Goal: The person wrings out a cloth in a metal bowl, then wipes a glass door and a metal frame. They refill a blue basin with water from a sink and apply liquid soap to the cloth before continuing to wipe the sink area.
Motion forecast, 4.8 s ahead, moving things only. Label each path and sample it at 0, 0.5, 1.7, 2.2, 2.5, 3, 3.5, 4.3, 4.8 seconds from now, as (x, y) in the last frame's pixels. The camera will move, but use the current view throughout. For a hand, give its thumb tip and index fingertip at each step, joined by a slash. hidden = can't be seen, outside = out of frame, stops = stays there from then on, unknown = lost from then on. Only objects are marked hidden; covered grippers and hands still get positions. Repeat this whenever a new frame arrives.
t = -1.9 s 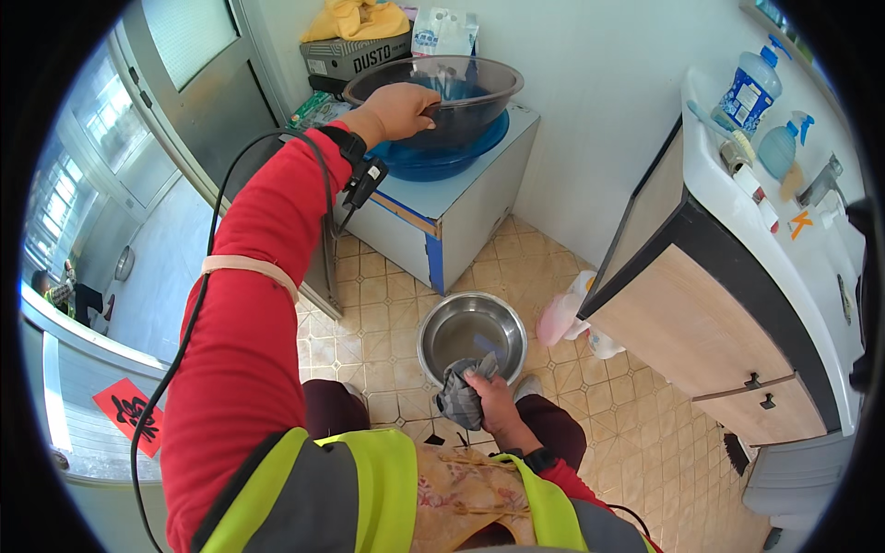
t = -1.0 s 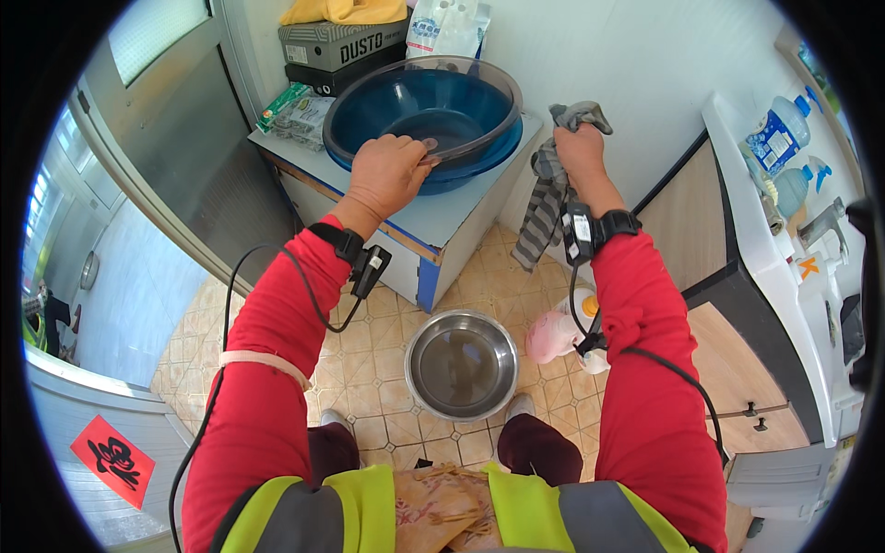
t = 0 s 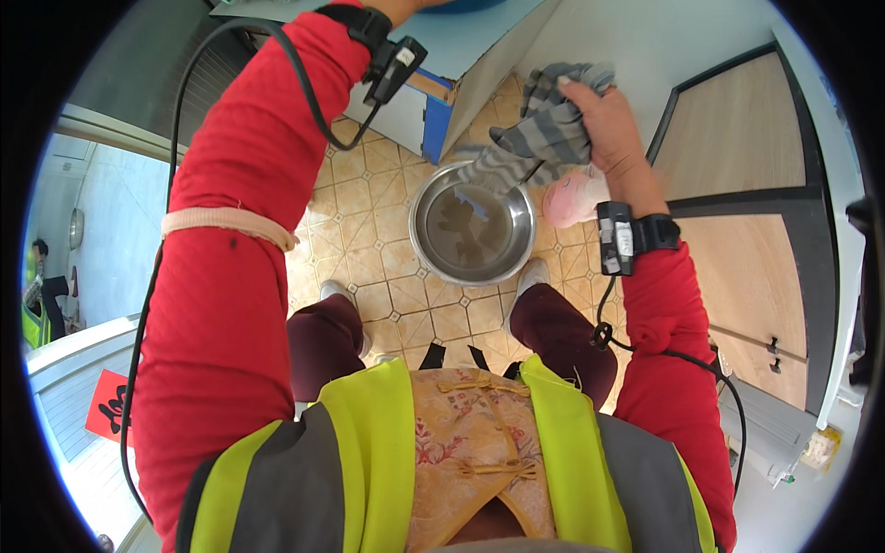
gray striped cloth: (546, 127) (481, 237) (467, 228) (458, 227) (469, 233) (455, 241) (472, 238) (454, 235) (472, 222)
left hand: outside outside (451, 225)/(441, 231) (447, 215)/(466, 232) (463, 233)/(462, 228) (449, 220)/(458, 236) (464, 237)/(459, 235) (447, 219)/(460, 225) (449, 233)/(445, 233)
right hand: (562, 80)/(553, 82) (487, 222)/(498, 226) (477, 236)/(501, 223) (448, 235)/(453, 248) (475, 212)/(479, 220) (451, 235)/(454, 235) (483, 213)/(488, 214) (452, 241)/(463, 241) (493, 231)/(505, 225)

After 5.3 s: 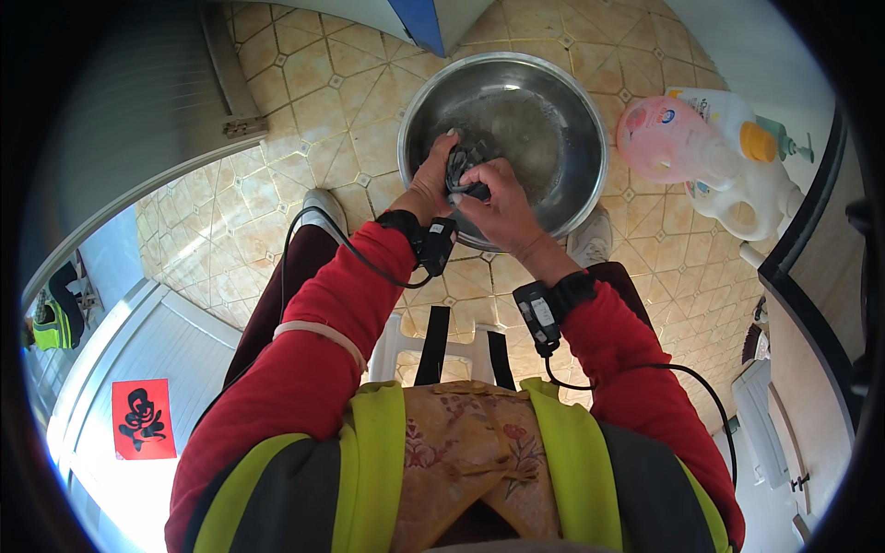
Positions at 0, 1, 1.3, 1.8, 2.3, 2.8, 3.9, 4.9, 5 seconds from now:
gray striped cloth: (467, 166) (511, 158) (501, 154) (493, 144) (486, 162) (487, 162) (498, 165) (500, 141) (500, 142)
left hand: (454, 134)/(471, 142) (465, 197)/(462, 183) (467, 202)/(462, 187) (456, 163)/(450, 148) (465, 127)/(473, 147) (472, 141)/(479, 152) (460, 149)/(459, 136) (452, 174)/(448, 165) (452, 174)/(448, 165)
right hand: (461, 200)/(468, 187) (547, 149)/(546, 142) (506, 186)/(502, 153) (521, 168)/(530, 151) (492, 181)/(497, 158) (497, 145)/(510, 143) (534, 178)/(539, 161) (533, 179)/(543, 157) (530, 184)/(534, 157)

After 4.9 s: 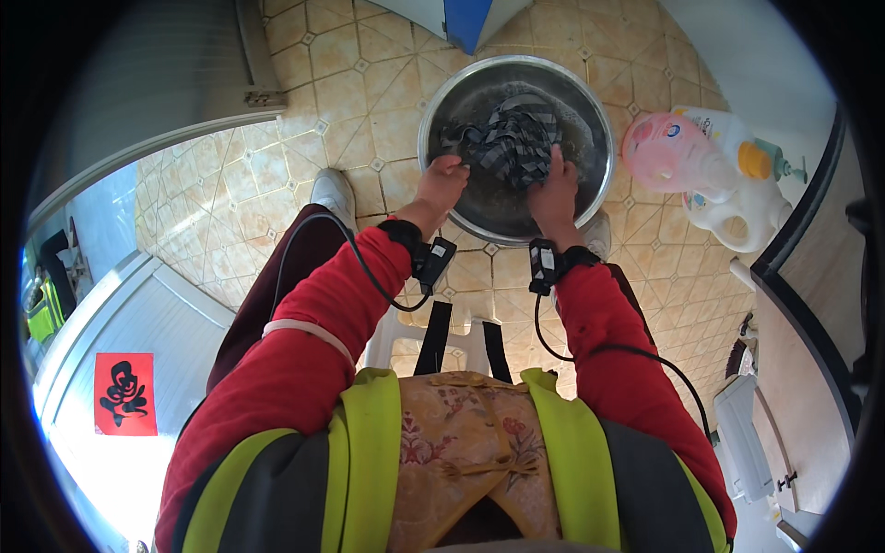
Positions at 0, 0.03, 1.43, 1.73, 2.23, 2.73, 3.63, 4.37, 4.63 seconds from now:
gray striped cloth: (513, 141) (514, 142) (556, 204) (588, 222) (571, 181) (571, 192) (551, 178) (570, 234) (587, 318)
left hand: (466, 167)/(461, 159) (466, 167)/(461, 159) (538, 180)/(549, 177) (585, 212)/(602, 213) (579, 241)/(560, 221) (580, 236)/(546, 189) (569, 238)/(548, 182) (580, 255)/(573, 241) (595, 299)/(609, 347)
right hand: (541, 180)/(552, 160) (538, 184)/(543, 159) (613, 204)/(607, 187) (632, 195)/(587, 157) (565, 161)/(567, 140) (570, 147)/(558, 152) (547, 130)/(565, 128) (664, 169)/(576, 163) (733, 288)/(622, 144)

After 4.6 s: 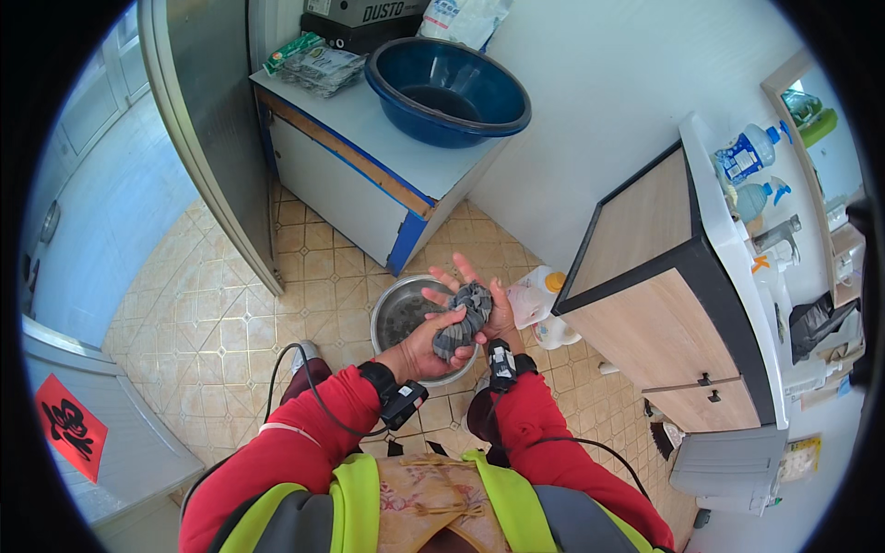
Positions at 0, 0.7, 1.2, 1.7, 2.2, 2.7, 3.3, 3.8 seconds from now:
gray striped cloth: (463, 318) (454, 330) (445, 330) (433, 332) (451, 335) (454, 317) (428, 334) (410, 359)
left hand: (461, 305)/(479, 333) (466, 342)/(464, 344) (459, 346)/(441, 335) (445, 355)/(431, 343) (455, 349)/(440, 324) (440, 336)/(444, 312) (415, 343)/(417, 325) (409, 375)/(409, 360)
right hand: (496, 279)/(456, 264) (447, 304)/(445, 300) (444, 308)/(440, 308) (442, 323)/(437, 324) (456, 317)/(450, 321) (463, 313)/(447, 307) (440, 333)/(437, 316) (421, 355)/(408, 350)

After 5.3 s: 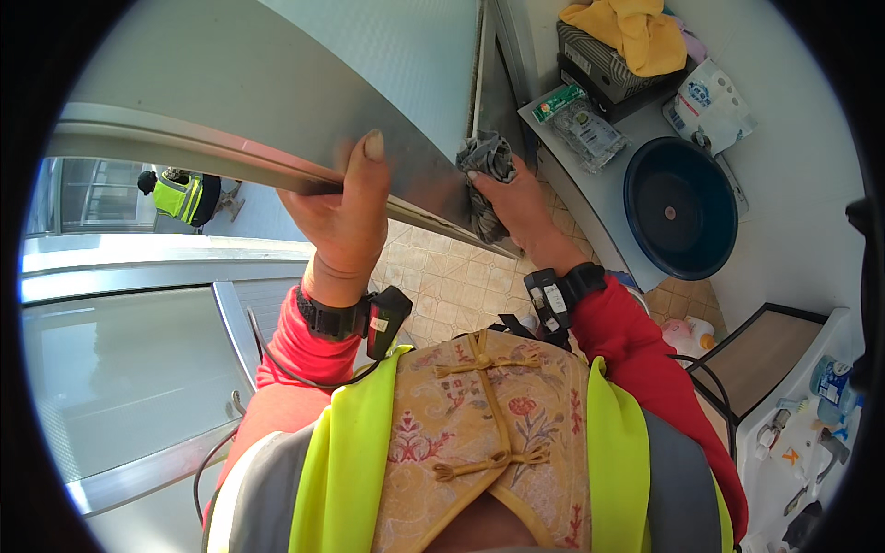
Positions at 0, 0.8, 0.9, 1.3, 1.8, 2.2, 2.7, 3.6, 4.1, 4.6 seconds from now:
gray striped cloth: (484, 173) (468, 152) (459, 172) (485, 29) (474, 101) (445, 181) (230, 148) (404, 147) (426, 120) (483, 11)
metal door with frosted glass: (401, 97) (363, 87) (360, 83) (353, 61) (338, 91) (361, 73) (375, 64) (361, 101) (331, 72) (348, 51)
left hand: (374, 136)/(331, 103) (331, 178)/(281, 102) (322, 185)/(278, 110) (321, 227)/(290, 145) (324, 226)/(330, 213) (318, 171)/(290, 156) (232, 179)/(250, 132) (212, 173)/(233, 144) (230, 177)/(252, 148) (206, 192)/(248, 151)
right hand: (473, 173)/(482, 161) (454, 145)/(463, 134) (445, 167)/(453, 154) (472, 26)/(485, 26) (458, 99)/(472, 88) (429, 182)/(437, 168) (259, 176)/(256, 137) (394, 140)/(408, 132) (412, 117)/(433, 106) (472, 10)/(493, 10)

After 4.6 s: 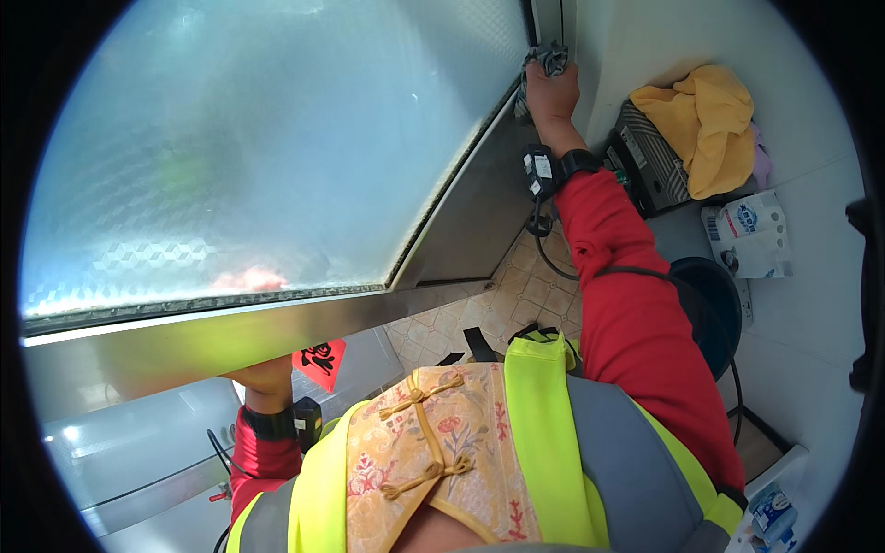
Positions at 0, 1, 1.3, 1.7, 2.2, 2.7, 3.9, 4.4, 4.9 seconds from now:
gray striped cloth: (543, 66) (449, 322) (459, 412) (446, 371) (435, 301) (485, 244) (527, 259) (578, 91) (519, 72)
metal door with frosted glass: (359, 180) (358, 222) (479, 241) (511, 274) (478, 303) (476, 284) (597, 275) (668, 258) (672, 261)
left hand: (205, 344)/(243, 277) (273, 329)/(310, 255) (404, 416)/(407, 343) (438, 377)/(443, 334) (425, 288)/(443, 265) (494, 243)/(487, 219) (535, 283)/(540, 256) (585, 102)/(577, 92) (568, 74)/(568, 56)
right hand: (531, 64)/(555, 66) (445, 310)/(447, 294) (453, 407)/(457, 381) (466, 415)/(478, 382) (507, 493)/(586, 504) (495, 482)/(593, 486) (561, 541)/(646, 510) (568, 535)/(629, 505) (572, 530)/(628, 498)

